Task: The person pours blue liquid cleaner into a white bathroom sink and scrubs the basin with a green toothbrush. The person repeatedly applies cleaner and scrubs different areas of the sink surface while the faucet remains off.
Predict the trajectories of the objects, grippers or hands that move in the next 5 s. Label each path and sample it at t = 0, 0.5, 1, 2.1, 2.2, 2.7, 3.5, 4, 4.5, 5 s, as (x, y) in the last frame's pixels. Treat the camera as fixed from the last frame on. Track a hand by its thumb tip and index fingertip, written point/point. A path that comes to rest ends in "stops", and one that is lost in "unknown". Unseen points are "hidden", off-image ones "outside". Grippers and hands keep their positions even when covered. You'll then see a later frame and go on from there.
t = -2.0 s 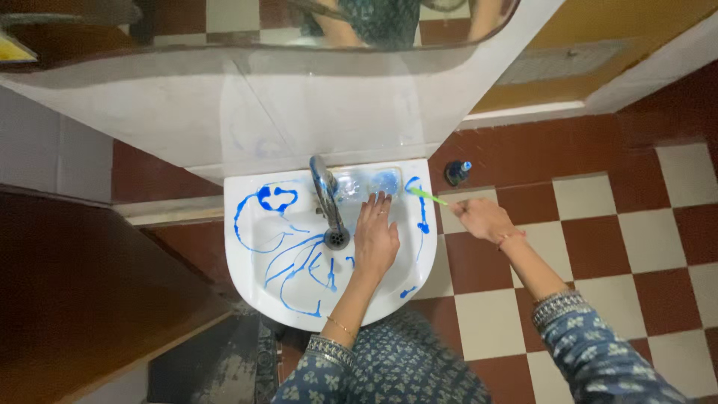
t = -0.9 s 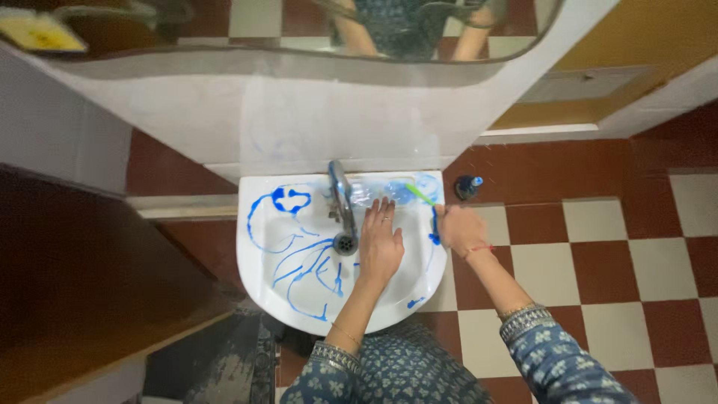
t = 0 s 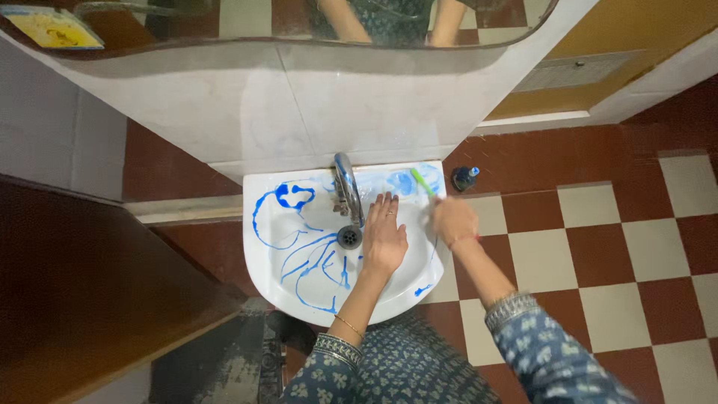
green toothbrush: (426, 189) (422, 202) (427, 203) (395, 212) (402, 212) (409, 204) (394, 205) (397, 207) (389, 193) (390, 193)
left hand: (402, 227)/(394, 197) (394, 229)/(386, 198) (391, 231)/(383, 200) (383, 234)/(374, 204) (382, 232)/(372, 202) (381, 230)/(370, 202) (380, 232)/(369, 202) (364, 233)/(343, 198) (360, 225)/(340, 192) (360, 223)/(343, 194)
right hand: (435, 198)/(443, 213) (430, 211)/(437, 227) (432, 214)/(439, 231) (401, 224)/(405, 240) (402, 228)/(407, 237) (407, 224)/(411, 223) (401, 219)/(404, 225) (401, 222)/(404, 227) (394, 208)/(398, 217) (396, 216)/(395, 207)

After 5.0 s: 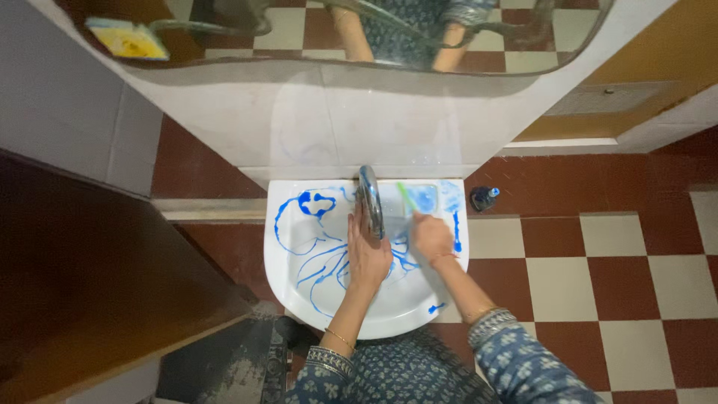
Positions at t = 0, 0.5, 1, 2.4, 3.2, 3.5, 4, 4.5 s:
green toothbrush: (411, 204) (419, 188) (405, 209) (405, 219) (451, 232) (465, 195) (457, 213) (484, 196)
left hand: (382, 234)/(368, 203) (374, 237)/(361, 201) (374, 237)/(359, 204) (372, 247)/(364, 211) (412, 244)/(401, 209) (425, 239)/(415, 205) (435, 234)/(426, 201) (438, 230)/(429, 199)
right hand: (416, 227)/(414, 218) (429, 195)/(440, 207) (412, 224)/(418, 233) (412, 228)/(418, 243) (465, 237)/(469, 247) (477, 206)/(490, 222) (471, 216)/(486, 230) (493, 201)/(506, 219)

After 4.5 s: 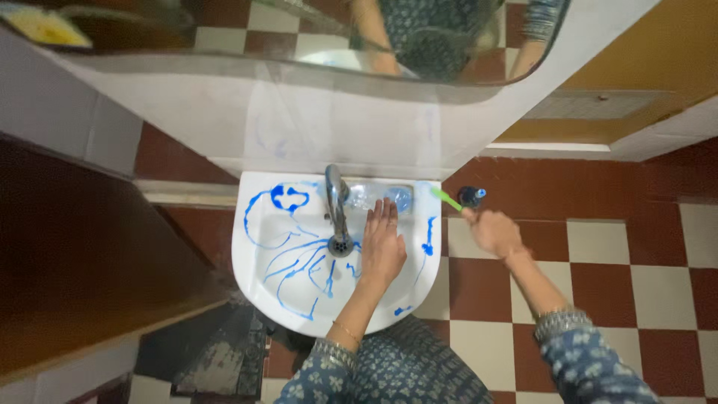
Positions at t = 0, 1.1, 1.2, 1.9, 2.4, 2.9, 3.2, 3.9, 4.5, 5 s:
green toothbrush: (452, 203) (435, 209) (438, 230) (443, 201) (433, 206) (438, 198) (438, 199) (437, 194) (418, 213) (426, 211)
left hand: (398, 237)/(390, 204) (400, 240)/(391, 207) (400, 241)/(391, 207) (397, 240)/(388, 206) (399, 238)/(388, 204) (400, 233)/(388, 200) (398, 234)/(387, 201) (400, 236)/(388, 203) (392, 238)/(378, 207) (390, 242)/(376, 210)
right hand: (459, 209)/(473, 228) (447, 214)/(463, 230) (455, 232)/(464, 241) (456, 207)/(474, 223) (445, 207)/(464, 219) (448, 195)/(469, 199) (449, 197)/(472, 207) (444, 197)/(463, 209) (431, 215)/(447, 223) (442, 223)/(441, 222)

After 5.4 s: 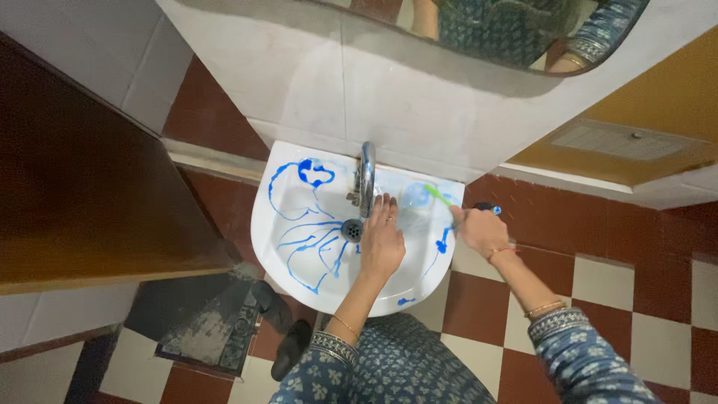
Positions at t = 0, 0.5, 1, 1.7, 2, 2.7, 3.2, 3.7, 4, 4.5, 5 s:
green toothbrush: (444, 201) (447, 215) (449, 210) (451, 195) (450, 207) (450, 193) (453, 196) (436, 225) (440, 248) (456, 250) (440, 236)
left hand: (398, 233)/(391, 200) (400, 232)/(393, 198) (405, 231)/(400, 199) (404, 235)/(402, 200) (405, 233)/(401, 198) (408, 231)/(403, 197) (405, 230)/(403, 195) (394, 236)/(391, 202) (395, 245)/(391, 212) (400, 253)/(398, 219) (397, 256)/(398, 227)
right hand: (451, 213)/(464, 233) (458, 222)/(473, 237) (463, 212)/(482, 220) (461, 200)/(480, 215) (460, 208)/(481, 223) (461, 199)/(478, 214) (462, 201)/(478, 216) (450, 223)/(458, 227) (457, 250)/(463, 254) (466, 259)/(474, 272) (454, 250)/(461, 260)

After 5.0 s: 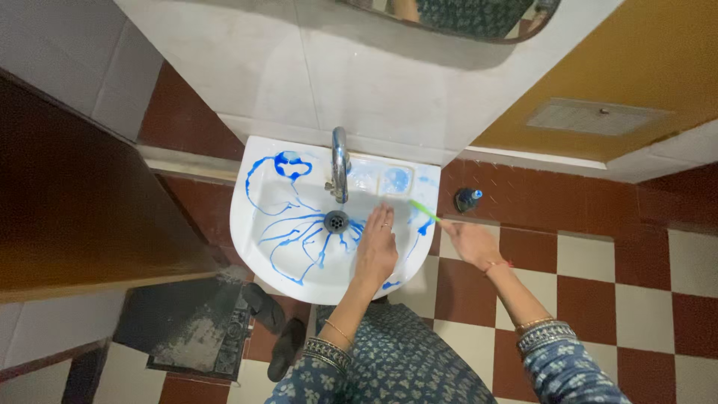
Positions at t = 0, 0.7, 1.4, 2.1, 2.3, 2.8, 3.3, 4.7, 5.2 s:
green toothbrush: (431, 215) (443, 224) (438, 243) (423, 256) (445, 225) (434, 216) (438, 222) (427, 235) (426, 222)
left hand: (390, 238)/(389, 208) (391, 240)/(382, 248) (379, 252)/(380, 238) (389, 250)/(387, 234) (389, 249)/(388, 234) (391, 248)/(390, 234) (389, 244)/(388, 229) (393, 238)/(392, 223) (393, 234)/(393, 219)
right hand: (446, 227)/(454, 238) (454, 239)/(464, 255) (447, 258)/(453, 270) (439, 261)/(450, 273) (460, 237)/(472, 254) (447, 226)/(460, 242) (450, 230)/(461, 240) (444, 235)/(464, 244) (441, 222)/(464, 230)

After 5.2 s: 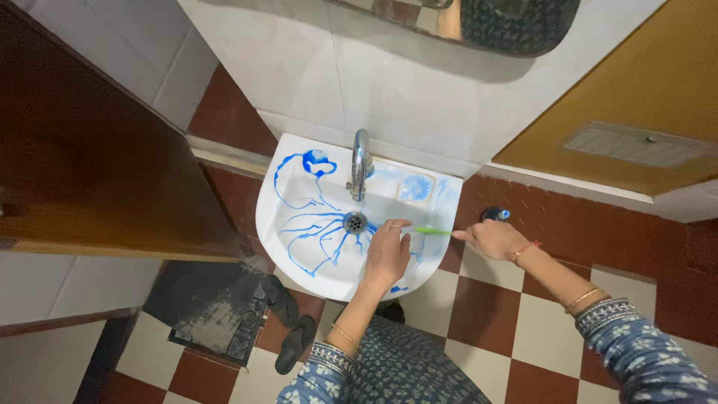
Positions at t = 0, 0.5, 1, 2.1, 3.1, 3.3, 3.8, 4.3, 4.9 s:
green toothbrush: (441, 232) (441, 225) (467, 210) (441, 261) (402, 291) (420, 270) (394, 287) (367, 298) (371, 299)
left hand: (406, 237)/(408, 223) (406, 236)/(407, 222) (406, 235)/(408, 224) (387, 253)/(390, 243) (363, 272)/(369, 260) (362, 270)/(367, 260) (351, 266)/(358, 254) (337, 268)/(345, 259) (332, 267)/(340, 258)
right hand: (456, 234)/(479, 247) (456, 227)/(469, 237) (485, 219)/(485, 227) (454, 274)/(459, 293) (411, 304)/(424, 325) (425, 286)/(437, 309) (394, 304)/(401, 324) (367, 324)/(368, 315) (370, 321)/(373, 332)

